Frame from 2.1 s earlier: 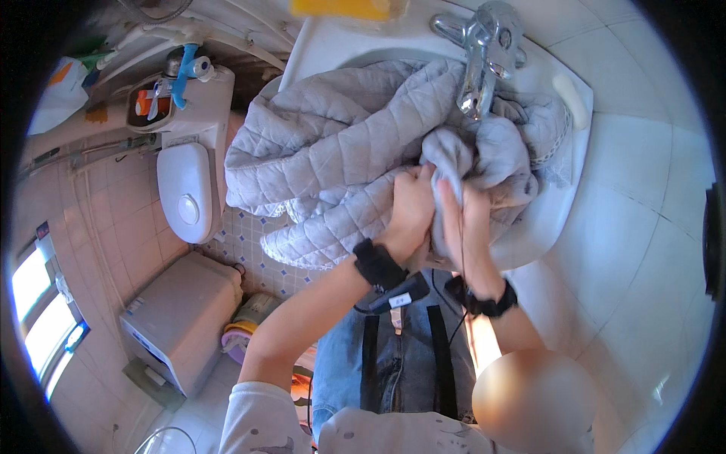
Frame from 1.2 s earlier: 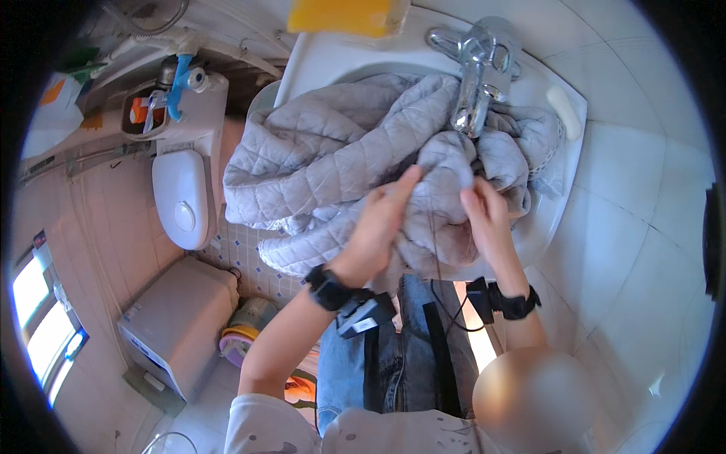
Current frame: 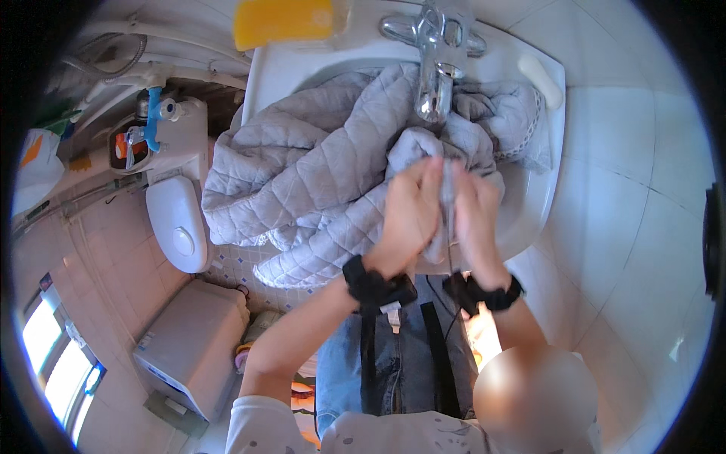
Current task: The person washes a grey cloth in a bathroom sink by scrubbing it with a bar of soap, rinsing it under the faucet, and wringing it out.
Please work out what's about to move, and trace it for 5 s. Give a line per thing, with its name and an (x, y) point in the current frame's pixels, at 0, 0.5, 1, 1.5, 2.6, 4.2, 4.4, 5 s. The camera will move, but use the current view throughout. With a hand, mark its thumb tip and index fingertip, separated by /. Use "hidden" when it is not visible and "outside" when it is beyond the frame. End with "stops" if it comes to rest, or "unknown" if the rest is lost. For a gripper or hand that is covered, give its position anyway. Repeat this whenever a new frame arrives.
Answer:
grey quilted cloth: (363, 170) (362, 170) (371, 163) (368, 163) (349, 153) (350, 142) (341, 149) (343, 152)
left hand: (440, 166)/(446, 189) (439, 201)/(437, 221) (426, 225)/(413, 146) (427, 199)/(418, 147) (420, 168)/(415, 145) (401, 144)/(388, 122) (397, 147)/(383, 125) (398, 151)/(389, 127)
right hand: (457, 166)/(448, 195) (447, 163)/(444, 184) (447, 157)/(485, 110) (455, 164)/(462, 154) (442, 170)/(444, 121) (434, 118)/(429, 118) (419, 115)/(404, 113) (459, 131)/(440, 130)

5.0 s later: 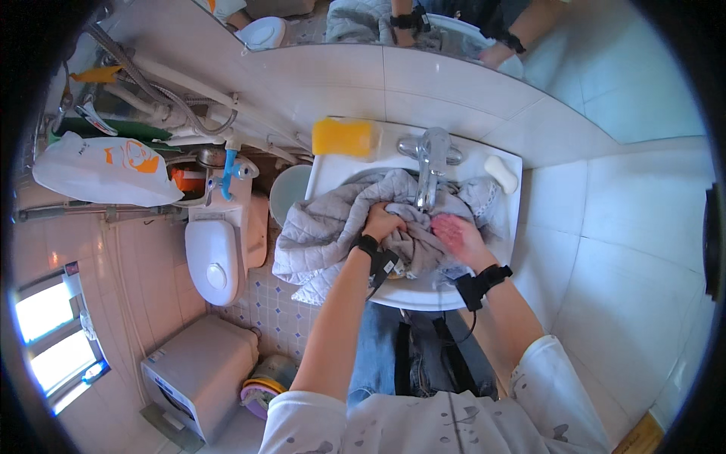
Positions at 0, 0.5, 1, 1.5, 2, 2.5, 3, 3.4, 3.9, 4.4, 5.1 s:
grey quilted cloth: (369, 225) (374, 219) (371, 221) (378, 230) (382, 235) (377, 231) (378, 232) (397, 239) (379, 236) (400, 222) (414, 236)
left hand: (406, 227)/(400, 209) (407, 228)/(404, 208) (408, 246)/(395, 211) (416, 285)/(417, 269) (426, 265)/(426, 257) (416, 238)/(414, 236) (414, 261)/(418, 247) (395, 278)/(396, 269) (324, 276)/(274, 243) (436, 260)/(434, 233) (402, 251)/(403, 219)
right hand: (447, 214)/(434, 213) (448, 223)/(437, 222) (436, 193)/(427, 169) (435, 231)/(449, 219) (435, 230)/(429, 240) (422, 248)/(423, 253) (434, 230)/(433, 238) (458, 266)/(447, 238) (455, 236)/(487, 210) (457, 246)/(460, 203) (438, 273)/(433, 245)

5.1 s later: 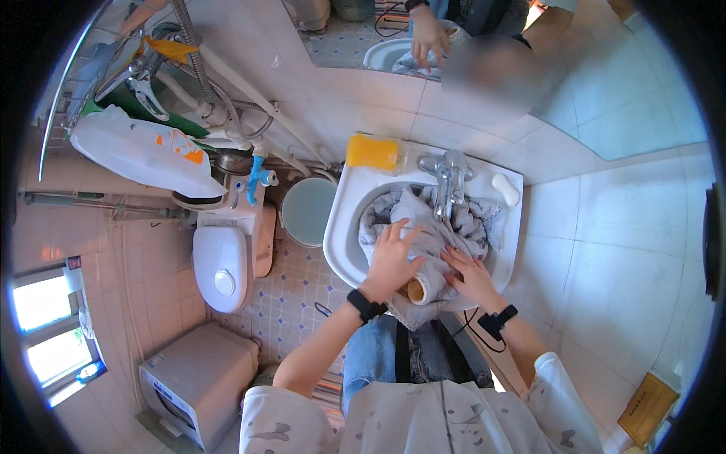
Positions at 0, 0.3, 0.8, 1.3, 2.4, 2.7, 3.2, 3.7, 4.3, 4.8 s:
grey quilted cloth: (429, 244) (426, 249) (417, 255) (415, 257) (409, 255) (409, 255) (404, 260) (427, 254) (424, 259) (421, 263)
left hand: (421, 257)/(422, 228) (414, 300)/(414, 284) (383, 313)/(393, 302) (391, 315)/(409, 299) (380, 310)/(396, 293) (391, 255)/(394, 244) (409, 240)/(411, 227) (448, 278)/(452, 259) (421, 262)/(433, 236) (428, 207)/(422, 197)
right hand: (449, 278)/(444, 254) (459, 293)/(449, 285) (440, 276)/(457, 273) (460, 274)/(463, 268) (461, 262)/(464, 256) (453, 257)/(446, 236) (436, 279)/(433, 280) (498, 296)/(496, 296) (457, 272)/(454, 246) (455, 239)/(456, 212)

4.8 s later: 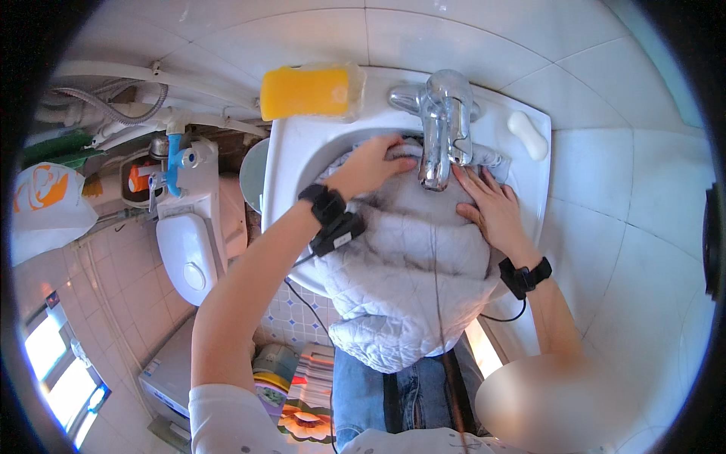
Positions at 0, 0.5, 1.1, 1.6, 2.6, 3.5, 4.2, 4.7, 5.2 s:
left hand: (414, 163)/(404, 148) (404, 289)/(413, 265) (408, 251)/(401, 158) (400, 280)/(424, 230) (426, 261)/(442, 214) (417, 271)/(417, 195) (408, 227)/(408, 190) (407, 226)/(415, 152) (423, 242)/(423, 183)
right hand: (458, 209)/(458, 169) (458, 259)/(476, 205) (439, 240)/(454, 172) (491, 130)/(470, 129) (466, 179)/(445, 175) (431, 263)/(447, 196) (451, 253)/(457, 203) (438, 225)/(446, 164) (447, 238)/(457, 168)

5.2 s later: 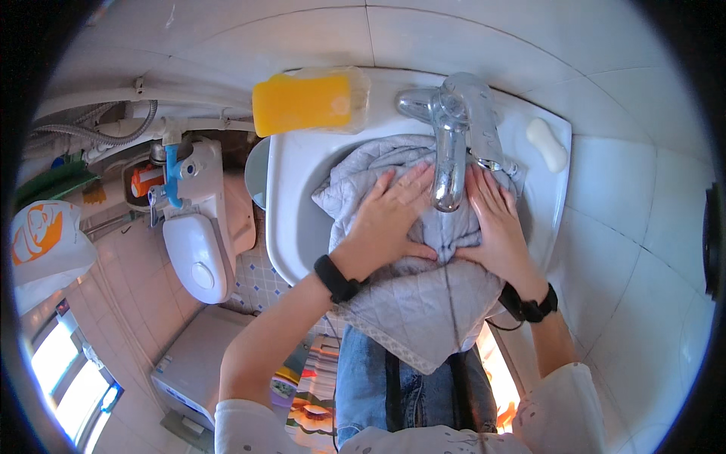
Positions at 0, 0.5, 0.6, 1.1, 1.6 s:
grey quilted cloth: (417, 247) (419, 256) (420, 250) (415, 262) (413, 266)
left hand: (432, 257)/(433, 194) (419, 284)/(427, 212) (422, 256)/(428, 181) (419, 303)/(432, 257) (413, 308)/(432, 279)
right hand: (457, 250)/(469, 178) (446, 282)/(457, 216) (451, 253)/(458, 183) (454, 298)/(456, 257) (515, 194)/(513, 126)

